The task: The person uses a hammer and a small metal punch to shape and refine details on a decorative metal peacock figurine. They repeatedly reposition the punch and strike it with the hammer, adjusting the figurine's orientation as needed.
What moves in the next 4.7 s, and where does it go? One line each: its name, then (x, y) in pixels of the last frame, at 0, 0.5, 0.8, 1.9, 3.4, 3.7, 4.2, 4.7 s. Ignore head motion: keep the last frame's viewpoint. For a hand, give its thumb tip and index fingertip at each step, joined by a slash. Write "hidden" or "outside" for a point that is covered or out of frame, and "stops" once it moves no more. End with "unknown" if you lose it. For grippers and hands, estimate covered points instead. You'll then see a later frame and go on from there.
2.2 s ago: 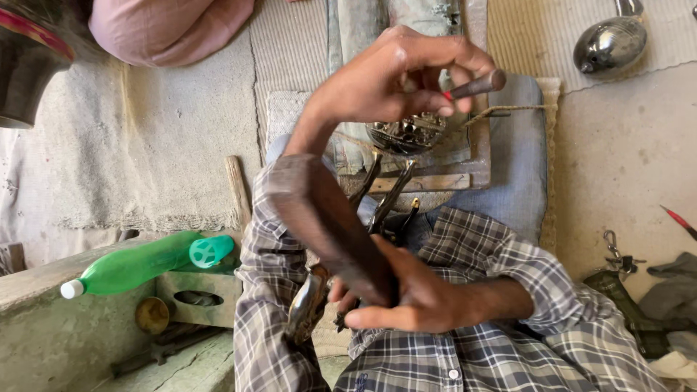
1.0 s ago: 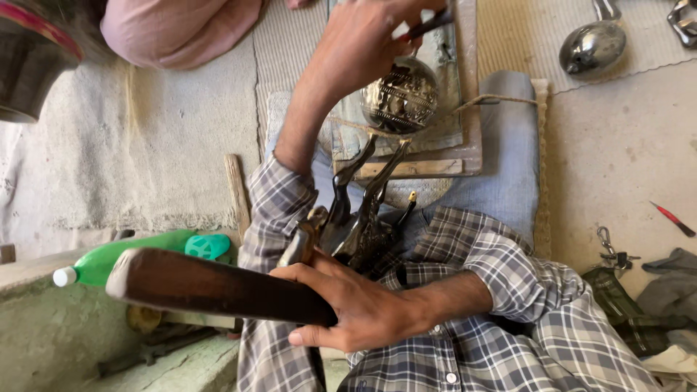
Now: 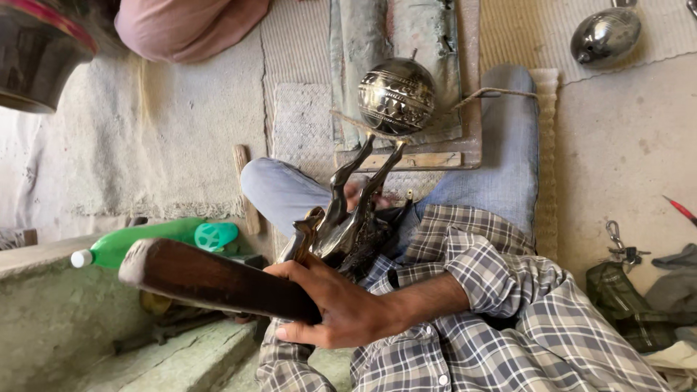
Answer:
dark wooden mallet: (221, 282) (223, 303) (350, 300) (538, 179) (597, 135) (554, 145) (616, 130) (528, 143)
small metal punch with red band: hidden hidden hidden (414, 113) (457, 123) stops
metal animal figurine on engraved ball: (359, 194) (363, 187) (378, 185) (374, 202) (374, 219) stops
left hand: (347, 190)/(354, 181) (358, 209)/(365, 205) (363, 212)/(372, 210) (420, 127)/(436, 104) (445, 140)/(486, 107) stops
right hand: (278, 336)/(259, 284) (321, 355)/(298, 306) (383, 346)/(358, 312) (484, 216)/(499, 205) (531, 172)/(551, 157) (534, 172)/(560, 146) (542, 161)/(564, 146) (540, 161)/(562, 143)

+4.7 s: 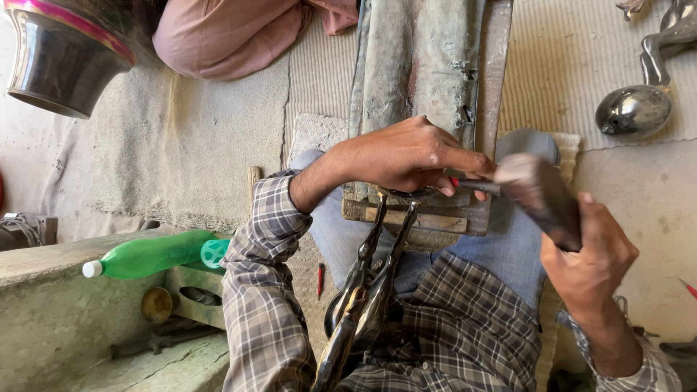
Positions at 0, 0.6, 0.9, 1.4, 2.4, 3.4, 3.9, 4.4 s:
dark wooden mallet: (541, 201) (631, 210) (592, 232) (643, 277) (658, 209) (658, 215) (668, 227) (638, 189)
small metal punch with red band: (470, 184) (480, 182) (465, 166) (463, 187) (470, 191) (475, 190) (482, 184) (457, 167)
left hand: (455, 197)/(500, 175) (462, 190)/(508, 170) (452, 184)/(490, 152) (452, 196)/(491, 178) (452, 203)/(489, 187) (456, 202)/(497, 187) (465, 194)/(508, 170) (450, 187)/(481, 159)
right hand: (552, 222)/(576, 209) (555, 227)/(598, 212) (524, 237)/(582, 220) (582, 245)/(664, 239) (585, 220)/(620, 202) (593, 225)/(616, 209) (596, 225)/(661, 199) (585, 214)/(651, 186)

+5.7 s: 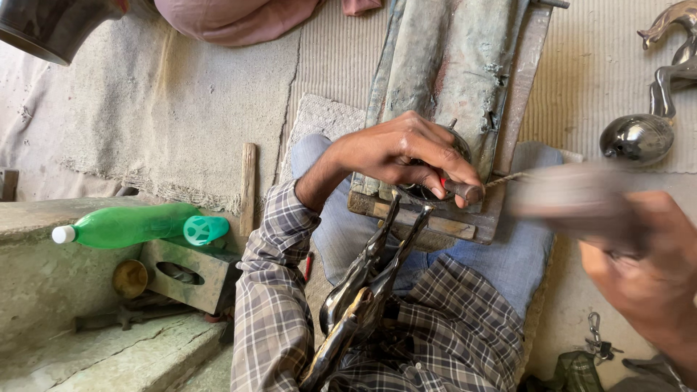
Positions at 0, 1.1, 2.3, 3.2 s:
dark wooden mallet: (583, 207) (554, 199) (496, 193) (483, 209)
small metal punch with red band: (457, 188) (451, 181) (390, 181) hidden
metal animal figurine on engraved ball: (375, 270) (372, 269) (349, 248) (331, 251)
left hand: (441, 196)/(474, 181) (445, 190)/(477, 178) (396, 178)/(400, 166) (370, 193)/(377, 183)
right hand: (593, 236)/(604, 194) (595, 226)/(608, 182) (486, 241)/(530, 200) (515, 218)/(498, 197)

